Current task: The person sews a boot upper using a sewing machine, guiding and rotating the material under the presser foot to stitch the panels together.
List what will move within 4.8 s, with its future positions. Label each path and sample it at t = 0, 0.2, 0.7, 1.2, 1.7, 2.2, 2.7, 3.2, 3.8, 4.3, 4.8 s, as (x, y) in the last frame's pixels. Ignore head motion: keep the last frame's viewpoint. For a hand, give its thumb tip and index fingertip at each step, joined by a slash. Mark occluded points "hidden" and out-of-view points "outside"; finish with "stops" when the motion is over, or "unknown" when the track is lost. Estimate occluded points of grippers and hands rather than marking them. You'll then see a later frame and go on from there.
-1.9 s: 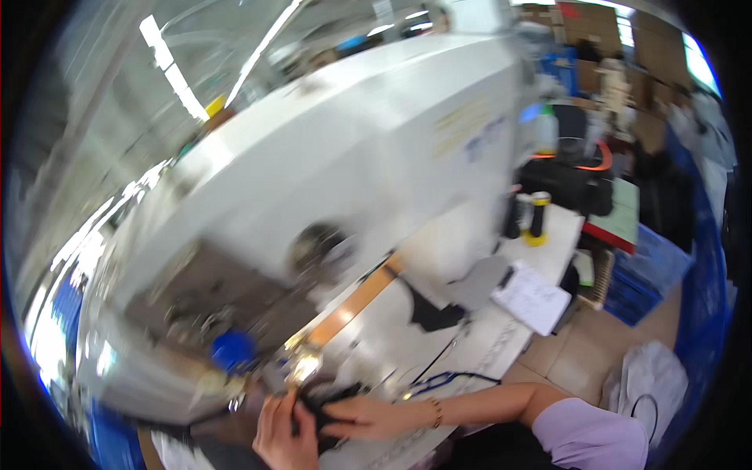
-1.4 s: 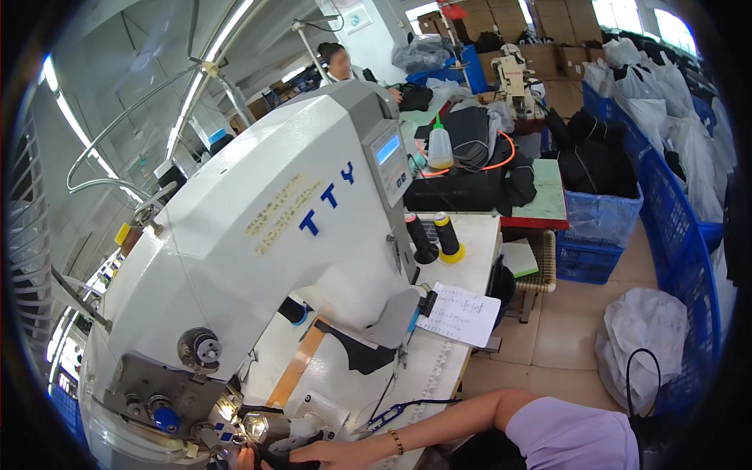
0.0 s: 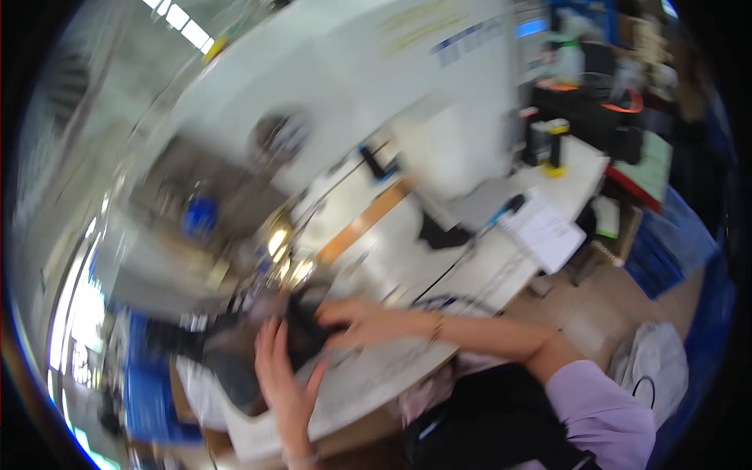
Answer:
left hand: (324, 361)/(282, 327) (317, 357)/(280, 325) (316, 363)/(284, 329) (291, 318)/(284, 306) (294, 318)/(290, 308) (292, 314)/(286, 308) (294, 312)/(286, 306) (300, 324)/(282, 305) (332, 349)/(279, 314) (315, 358)/(287, 325) (311, 355)/(282, 324)
right hand: (331, 347)/(321, 333) (333, 344)/(326, 331) (335, 350)/(336, 337) (310, 333)/(311, 330) (319, 340)/(318, 332) (317, 332)/(322, 328) (315, 327)/(318, 323) (319, 335)/(336, 331) (329, 333)/(324, 328) (330, 333)/(328, 331) (322, 331)/(323, 325)

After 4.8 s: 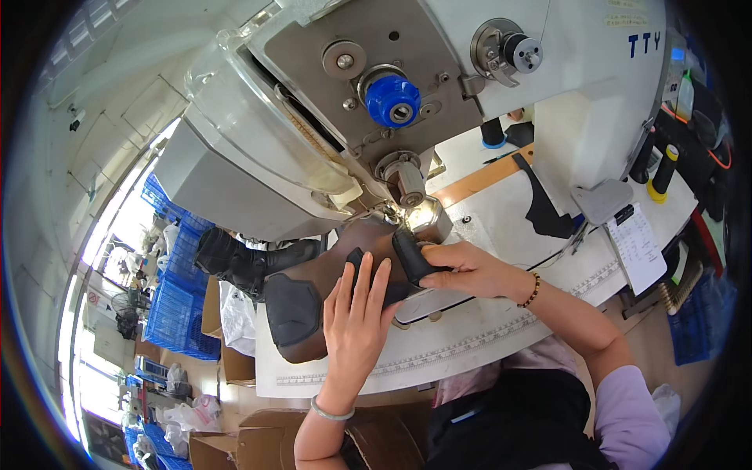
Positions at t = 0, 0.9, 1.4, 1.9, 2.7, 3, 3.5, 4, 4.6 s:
brown and black boot upper: (344, 282) (344, 297) (359, 315) (359, 315) (373, 320) (370, 322) (377, 323) (362, 324) (376, 327)
left hand: (396, 305)/(381, 264) (410, 311)/(397, 244) (436, 309)/(414, 258) (345, 270)/(336, 235) (390, 247)/(370, 225) (387, 252)/(367, 231) (393, 244)/(374, 224) (368, 226)/(370, 212) (387, 235)/(371, 212)
right hand: (424, 283)/(424, 276) (433, 295)/(418, 276) (453, 276)/(433, 260) (451, 275)/(438, 261) (455, 260)/(440, 264) (454, 263)/(439, 264) (455, 259)/(436, 249) (449, 277)/(448, 275) (458, 258)/(446, 250)

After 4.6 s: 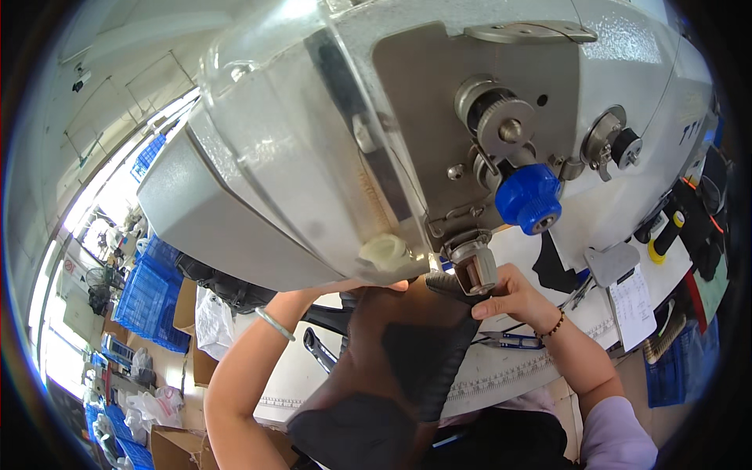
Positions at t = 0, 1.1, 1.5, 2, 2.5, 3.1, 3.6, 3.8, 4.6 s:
brown and black boot upper: (378, 374) (384, 372) (370, 368) (386, 356) (365, 353) (379, 357) (369, 346) (360, 338) (348, 328)
left hand: (400, 279)/(382, 249) (343, 255)/(351, 234) (339, 268)/(342, 250) (374, 461)/(399, 426) (349, 431)/(352, 404) (396, 446)/(394, 409) (363, 419)/(368, 394) (338, 404)/(352, 387) (290, 373)/(255, 357)
right hand: (474, 313)/(460, 302) (474, 303)/(463, 296) (469, 297)/(457, 289) (453, 270)/(449, 287) (452, 277)/(445, 296) (461, 283)/(456, 282) (457, 288)/(447, 284) (456, 294)/(447, 289) (446, 319)/(442, 314)

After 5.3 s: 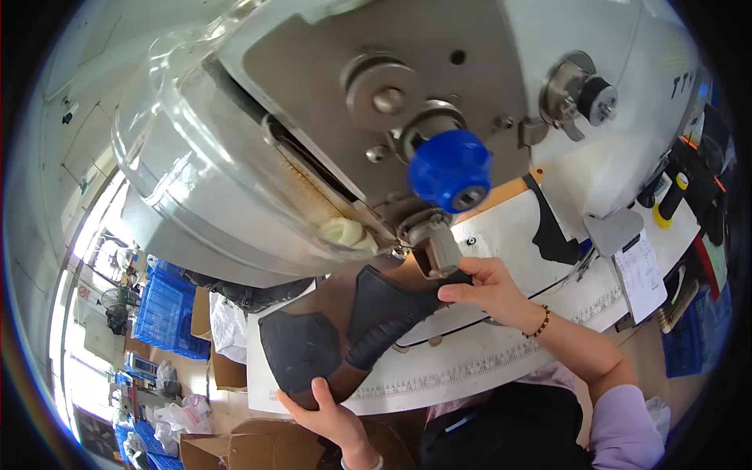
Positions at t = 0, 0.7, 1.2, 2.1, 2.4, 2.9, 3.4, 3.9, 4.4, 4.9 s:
brown and black boot upper: (350, 323) (347, 313) (336, 309) (355, 299) (354, 303) (352, 298) (358, 314) (354, 307) stops
left hand: (314, 378)/(280, 377) (300, 361)/(273, 359) (406, 371)/(379, 370) (397, 320)/(397, 303) (401, 322)/(395, 301) (401, 324)/(399, 296) (428, 334)/(413, 300) (422, 324)/(409, 291) (409, 319)/(408, 290) (419, 321)/(409, 292)
right hand: (438, 297)/(434, 285) (437, 301)/(439, 296) (432, 296)/(428, 288) (430, 304)/(417, 292) (422, 303)/(413, 289) (428, 308)/(419, 294) (441, 309)/(435, 300) (440, 306)/(429, 295) (436, 305)/(421, 284) (438, 307)/(433, 299)

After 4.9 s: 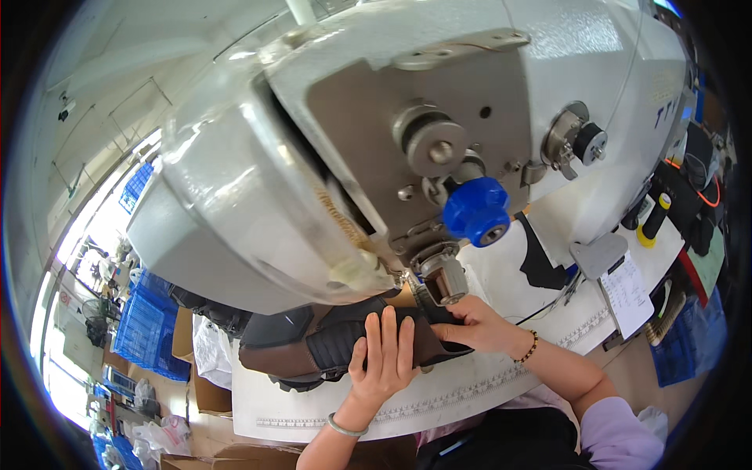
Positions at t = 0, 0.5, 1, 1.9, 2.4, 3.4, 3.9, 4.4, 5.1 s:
brown and black boot upper: (347, 335) (347, 326) (348, 329) (346, 331) (333, 326) (354, 331) (351, 336) (355, 338) (356, 348)
left hand: (411, 348)/(402, 320) (405, 337)/(398, 306) (401, 337)/(411, 314) (419, 347)/(406, 315) (408, 336)/(387, 308) (399, 343)/(397, 323) (394, 344)/(404, 335) (395, 344)/(404, 326) (412, 345)/(413, 323)
right hand: (430, 335)/(424, 327) (434, 323)/(420, 312) (433, 327)/(422, 318) (434, 331)/(426, 329) (416, 324)/(409, 324) (449, 309)/(424, 313) (424, 313)/(407, 316) (428, 326)/(416, 324) (435, 318)/(420, 316)

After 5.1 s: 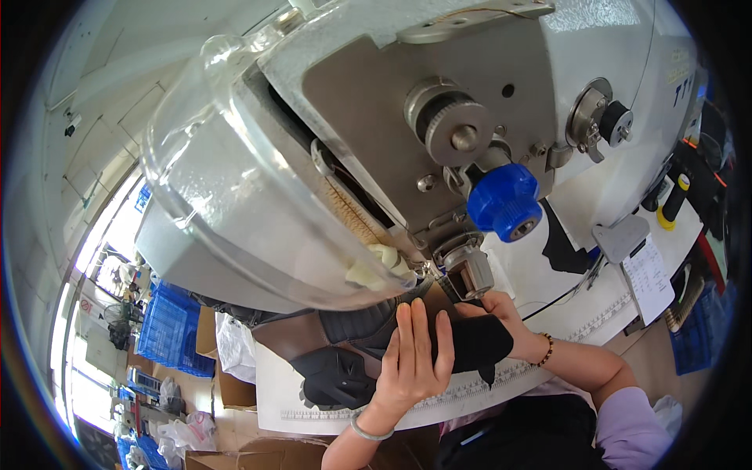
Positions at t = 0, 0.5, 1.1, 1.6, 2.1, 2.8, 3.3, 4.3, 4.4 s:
brown and black boot upper: (378, 341) (376, 336) (375, 327) stops
left hand: (435, 336)/(436, 314) (434, 332)/(436, 312) (426, 330)/(432, 312) (426, 334)/(430, 315) (427, 326)/(431, 311) (425, 330)/(427, 309) (425, 330)/(426, 308) (423, 323)/(422, 301) (424, 321)/(421, 298)
right hand: (458, 308)/(442, 306) (457, 306)/(441, 306) (454, 317)/(444, 312) (454, 323)/(437, 306) (455, 317)/(438, 301) (456, 323)/(440, 303) (457, 327)/(441, 302) (452, 322)/(439, 305) (454, 320)/(440, 301)

